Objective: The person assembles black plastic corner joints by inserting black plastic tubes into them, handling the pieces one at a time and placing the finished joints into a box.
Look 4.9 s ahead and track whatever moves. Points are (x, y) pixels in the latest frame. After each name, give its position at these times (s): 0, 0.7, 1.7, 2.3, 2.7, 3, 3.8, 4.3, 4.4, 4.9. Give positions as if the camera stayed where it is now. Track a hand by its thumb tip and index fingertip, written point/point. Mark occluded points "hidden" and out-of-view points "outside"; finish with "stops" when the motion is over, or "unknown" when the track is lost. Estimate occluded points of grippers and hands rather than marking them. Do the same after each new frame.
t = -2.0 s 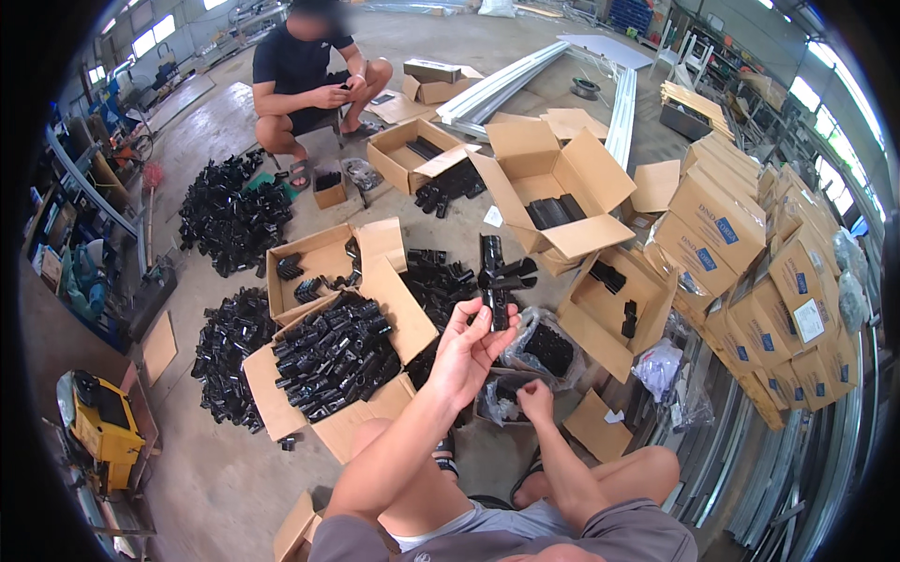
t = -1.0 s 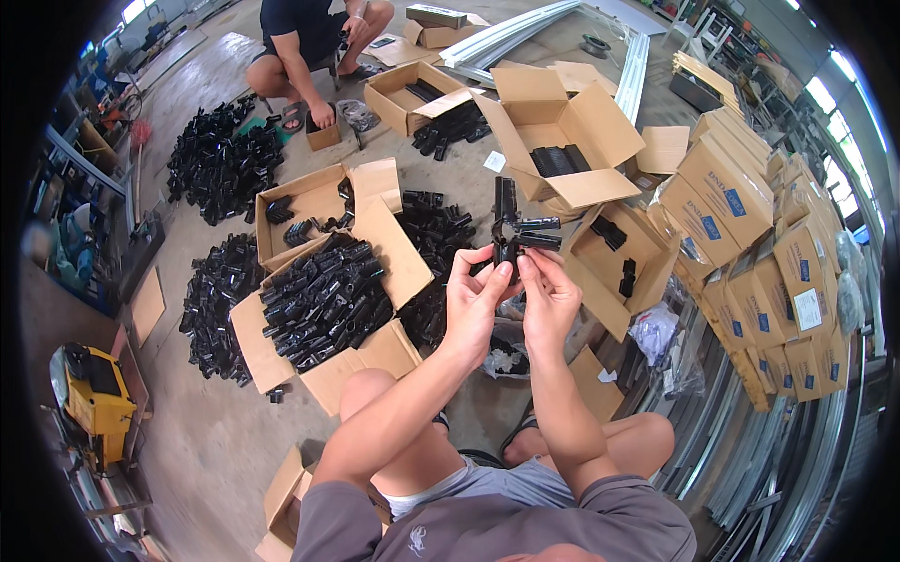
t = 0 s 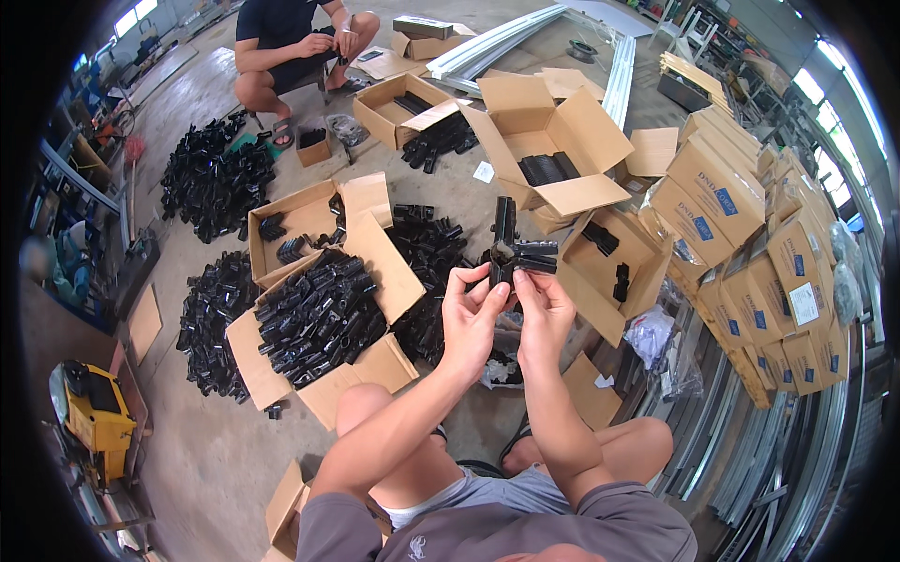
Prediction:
black multi-way corner joint: (508, 254) (510, 256) (511, 257) (511, 257) (511, 257) (512, 260) (508, 256) (381, 238) (392, 249) (414, 242)
left hand: (504, 285)/(491, 270) (506, 286)/(493, 272) (505, 288)/(493, 274) (507, 288)/(494, 273) (506, 287)/(493, 272) (505, 288)/(493, 274) (500, 282)/(488, 272) (372, 243)/(377, 251) (384, 248)/(387, 254) (401, 240)/(399, 245)
right hand: (518, 277)/(520, 269) (519, 276)/(524, 270) (519, 279)/(524, 270) (518, 282)/(523, 272) (519, 281)/(523, 269) (518, 281)/(524, 270) (544, 288)/(529, 289) (493, 355)/(487, 358) (488, 357)/(482, 359) (475, 370)/(469, 373)

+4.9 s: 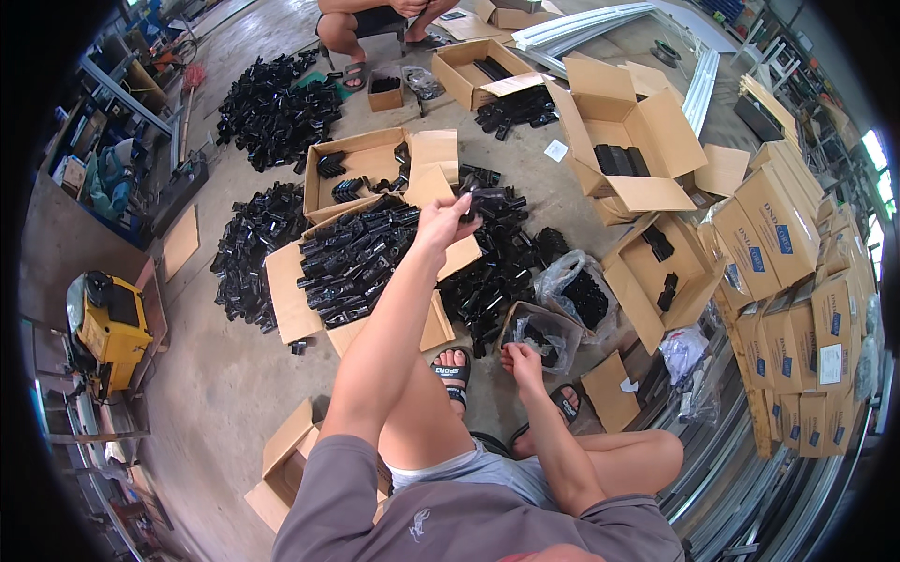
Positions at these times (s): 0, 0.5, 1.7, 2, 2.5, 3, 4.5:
black T-shaped joint: hidden hidden (554, 251) (556, 250) (574, 239) (569, 242) (574, 290)
left hand: (467, 199)/(462, 203) (513, 226)/(502, 209) (556, 373)/(572, 343) (558, 366)/(576, 338) (573, 337)/(582, 299) (561, 249)/(546, 246) (573, 308)/(569, 285)
right hand: (511, 344)/(504, 346) (545, 330)/(535, 333) (560, 264)/(569, 255) (571, 258)/(572, 244) (589, 242)/(592, 229) (601, 252)/(606, 235) (584, 279)/(579, 271)

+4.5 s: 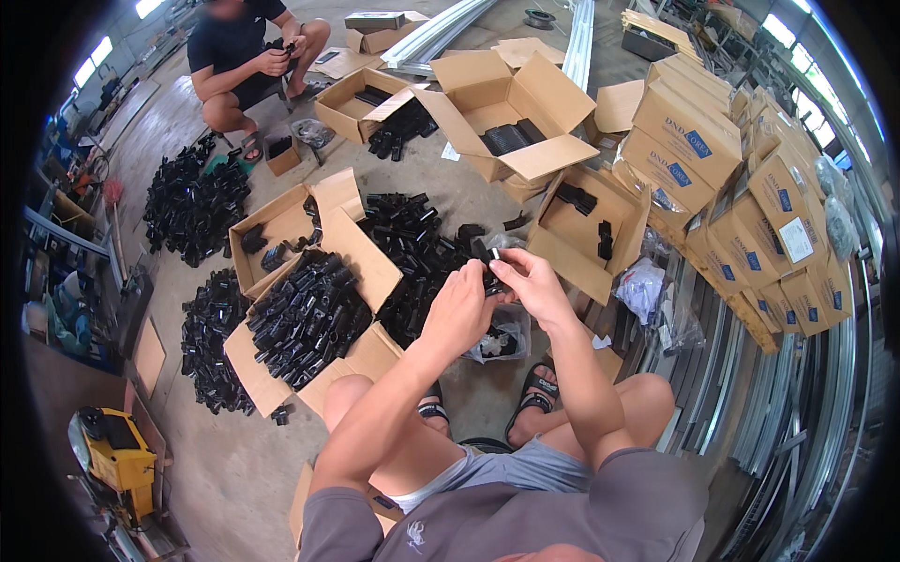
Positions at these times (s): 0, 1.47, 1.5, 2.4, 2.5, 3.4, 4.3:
black T-shaped joint: (491, 277) (508, 280) (507, 281) (493, 269) (478, 258) (491, 285) (468, 270)
left hand: (495, 294)/(481, 274) (502, 293)/(521, 290) (503, 293)/(520, 290) (488, 277)/(504, 275) (470, 262)/(485, 263) (491, 299)/(480, 283) (457, 283)/(443, 253)
right hand: (496, 263)/(492, 257) (541, 277)/(544, 274) (540, 277)/(543, 274) (541, 255)/(530, 220) (532, 235)/(518, 223) (526, 302)/(531, 299) (495, 261)/(491, 253)

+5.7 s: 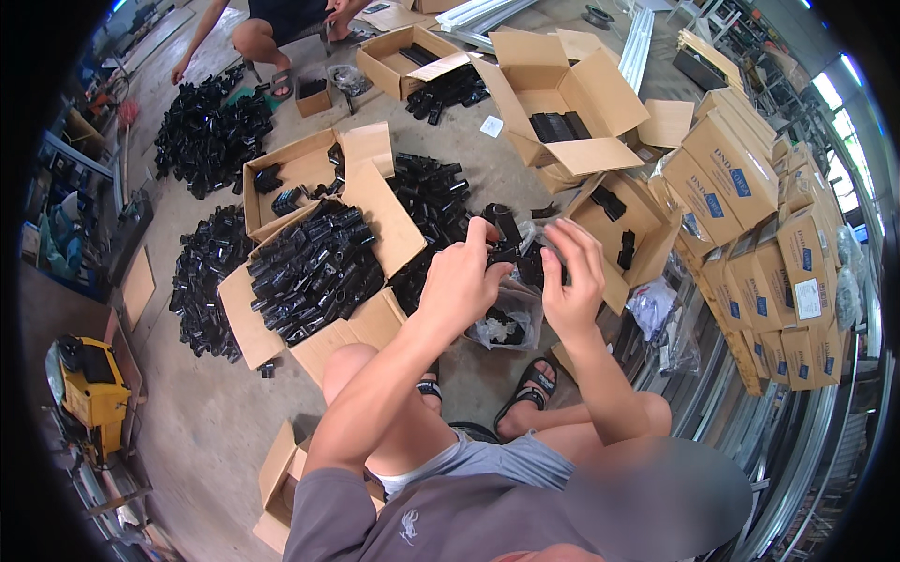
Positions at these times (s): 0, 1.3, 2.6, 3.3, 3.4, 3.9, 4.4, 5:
black T-shaped joint: (520, 256) (525, 245) (509, 213) (508, 214) (509, 218) stops
left hand: (504, 267)/(488, 237) (516, 252)/(516, 250) (497, 222)/(501, 224) (504, 231)/(496, 217) (505, 237)/(498, 222) stops
right hand: (538, 254)/(540, 234) (564, 236)/(547, 232) (507, 322)/(506, 323) (520, 227)/(527, 216) (521, 231)/(528, 221) stops

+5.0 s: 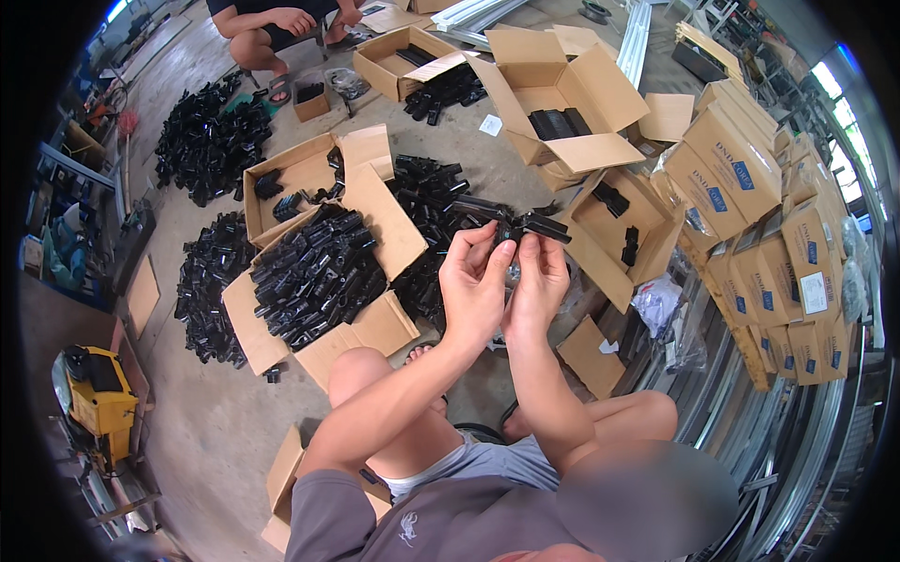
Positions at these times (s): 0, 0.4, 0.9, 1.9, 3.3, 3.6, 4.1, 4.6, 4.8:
black T-shaped joint: (509, 225) (515, 228) (518, 234) (522, 235) (500, 262) (498, 263) (494, 253) (514, 260) (518, 258)
left hand: (507, 244)/(498, 227) (510, 248)/(500, 230) (511, 253)/(502, 236) (516, 255)/(507, 238) (508, 279)/(497, 256) (501, 283)/(499, 263) (498, 262)/(496, 253) (519, 268)/(510, 257) (526, 270)/(517, 258)
right hand: (525, 237)/(528, 226) (528, 245)/(531, 238) (534, 254)/(538, 242) (536, 255)/(539, 245) (522, 258)/(516, 251) (518, 262)/(515, 253) (628, 220)/(619, 218) (611, 221)/(615, 215) (609, 230)/(610, 227)

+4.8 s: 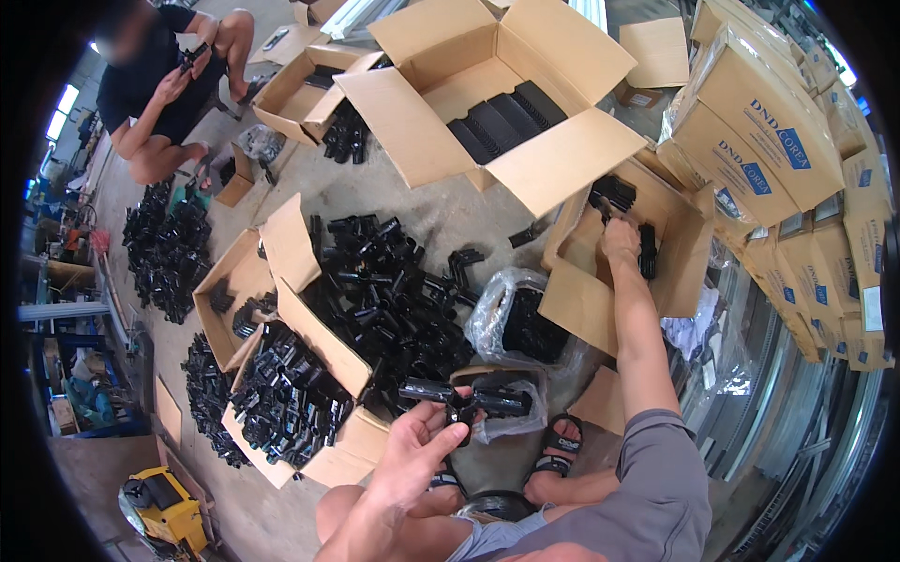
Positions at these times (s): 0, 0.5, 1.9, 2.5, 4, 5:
black T-shaped joint: (463, 402) (481, 438) (476, 474) (496, 455) (522, 485) (523, 486)
long black joint cover piece: (610, 208) (597, 309) (471, 464) (491, 444) (523, 468) (515, 473)
left hand: (470, 428)/(466, 391) (486, 469)/(487, 426) (473, 485)/(479, 450) (504, 473)/(510, 434) (509, 470)/(529, 461) (511, 489)/(513, 464)
right hand: (616, 226)/(617, 220) (643, 343)/(622, 297) (525, 503)/(518, 477) (543, 484)/(536, 453) (547, 482)/(539, 436) (537, 470)/(534, 436)

